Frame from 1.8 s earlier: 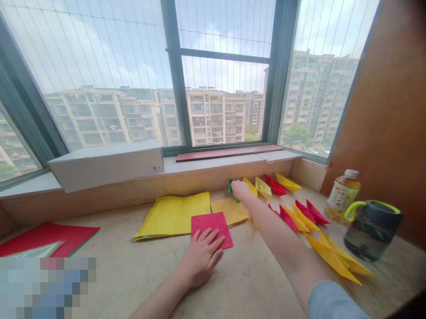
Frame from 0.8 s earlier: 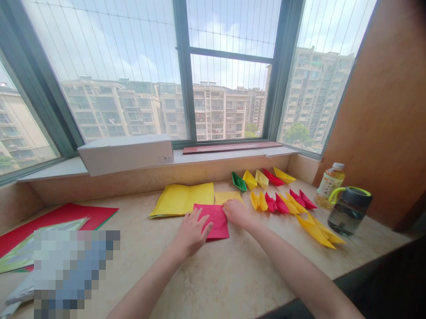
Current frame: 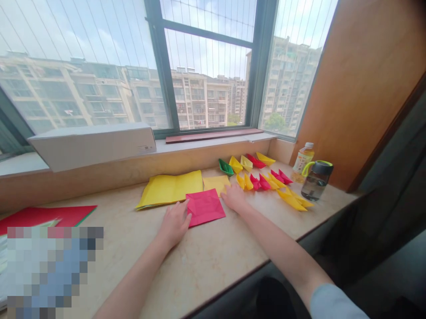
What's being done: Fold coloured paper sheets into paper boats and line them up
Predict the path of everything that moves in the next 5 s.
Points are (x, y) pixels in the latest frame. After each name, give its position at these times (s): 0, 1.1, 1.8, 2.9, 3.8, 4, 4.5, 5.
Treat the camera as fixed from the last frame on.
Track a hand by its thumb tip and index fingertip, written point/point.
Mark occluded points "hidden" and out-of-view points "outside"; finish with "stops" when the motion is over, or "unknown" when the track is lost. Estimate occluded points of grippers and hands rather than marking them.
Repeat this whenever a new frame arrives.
creased red paper square: (205, 206) (206, 210) (197, 200) (164, 190) (177, 195) (184, 204) (187, 210) (181, 221)
pale orange-yellow paper square: (216, 184) (216, 187) (223, 197) (223, 188) (206, 196) (217, 194) stops
left hand: (190, 214)/(190, 202) (190, 215)/(193, 211) (183, 205)/(183, 197) (152, 202)/(155, 191) (162, 205)/(159, 192) (167, 204)/(169, 199) (171, 209)/(174, 211) (163, 225)/(168, 225)
right hand: (222, 193)/(226, 189) (227, 191)/(222, 184) (233, 197)/(224, 195) (235, 181)/(230, 181) (205, 192)/(204, 186) (191, 197)/(190, 197) (198, 205)/(197, 202) (194, 209)/(194, 202)

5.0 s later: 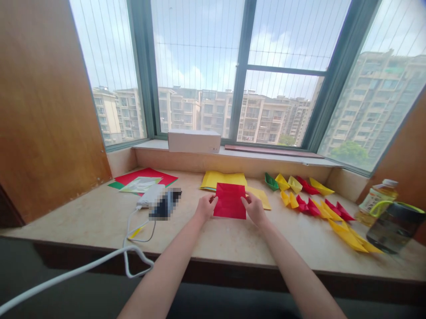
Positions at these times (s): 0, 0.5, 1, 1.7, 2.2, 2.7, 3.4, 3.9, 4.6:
creased red paper square: (230, 201) (230, 203) (230, 203) (233, 203) (233, 197) (233, 201) (233, 206) (234, 202) (238, 204)
right hand: (241, 197)/(241, 193) (244, 200)/(242, 196) (241, 198)/(236, 194) (244, 196)/(242, 197) (243, 196)/(242, 198) (243, 197)/(239, 194) (245, 200)/(238, 199) (251, 195)/(249, 181) (249, 188)/(249, 185)

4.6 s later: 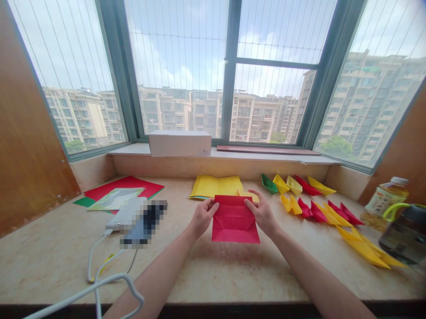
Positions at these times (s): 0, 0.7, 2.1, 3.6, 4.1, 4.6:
creased red paper square: (234, 219) (230, 215) (222, 201) hidden hidden (226, 203)
left hand: (221, 204)/(222, 202) (219, 204)/(220, 201) (203, 196)/(219, 205) unknown
right hand: (247, 199)/(245, 193) (241, 207)/(240, 200) (240, 209)/(235, 208) unknown

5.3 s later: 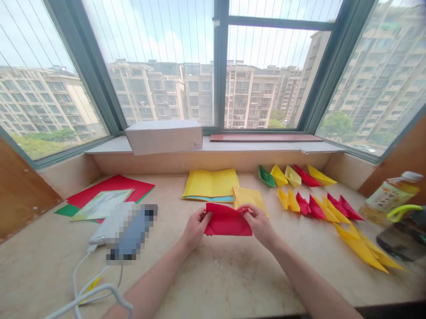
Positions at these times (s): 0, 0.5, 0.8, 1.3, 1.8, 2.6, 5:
creased red paper square: (228, 221) (225, 225) (223, 218) (230, 220) (224, 223) (218, 230) (225, 213)
left hand: (214, 211)/(216, 211) (215, 213)/(215, 213) (213, 212)/(211, 210) (219, 220)/(223, 221) (226, 218)/(229, 220) (216, 213)/(212, 229) (233, 211)/(231, 214)
right hand: (241, 211)/(237, 212) (245, 224)/(238, 227) (242, 207)/(236, 202) (241, 206)/(240, 198) (236, 208)/(231, 201) (219, 239)/(215, 242) (221, 205)/(221, 206)

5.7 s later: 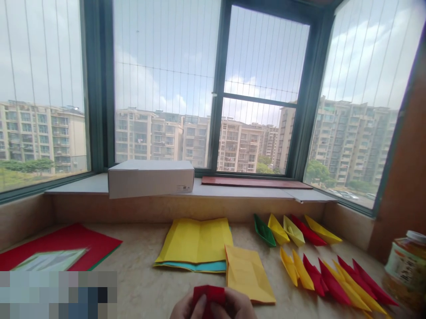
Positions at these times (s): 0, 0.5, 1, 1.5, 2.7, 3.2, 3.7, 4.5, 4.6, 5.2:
creased red paper square: outside outside outside outside outside outside outside outside outside (222, 312)

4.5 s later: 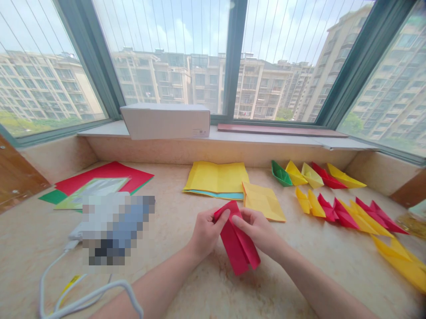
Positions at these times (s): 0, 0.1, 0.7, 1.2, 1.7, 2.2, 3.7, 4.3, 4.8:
creased red paper square: (236, 237) (233, 233) (238, 221) (234, 210) (236, 208) (237, 209) (232, 203) (241, 236) (238, 232)
left hand: (231, 212)/(232, 221) (227, 209)/(223, 225) (225, 205)/(224, 210) (218, 200)/(216, 204) (222, 202)/(219, 204) (220, 202)/(224, 206) (219, 200)/(222, 204) (235, 215)/(238, 217) (235, 215)/(234, 212)
right hand: (233, 219)/(229, 222) (228, 228)/(229, 232) (238, 217)/(239, 223) (243, 208)/(242, 195) (245, 203)/(241, 202) (253, 195)/(248, 193) (245, 202)/(241, 198) (241, 214)/(235, 211) (240, 210)/(237, 210)

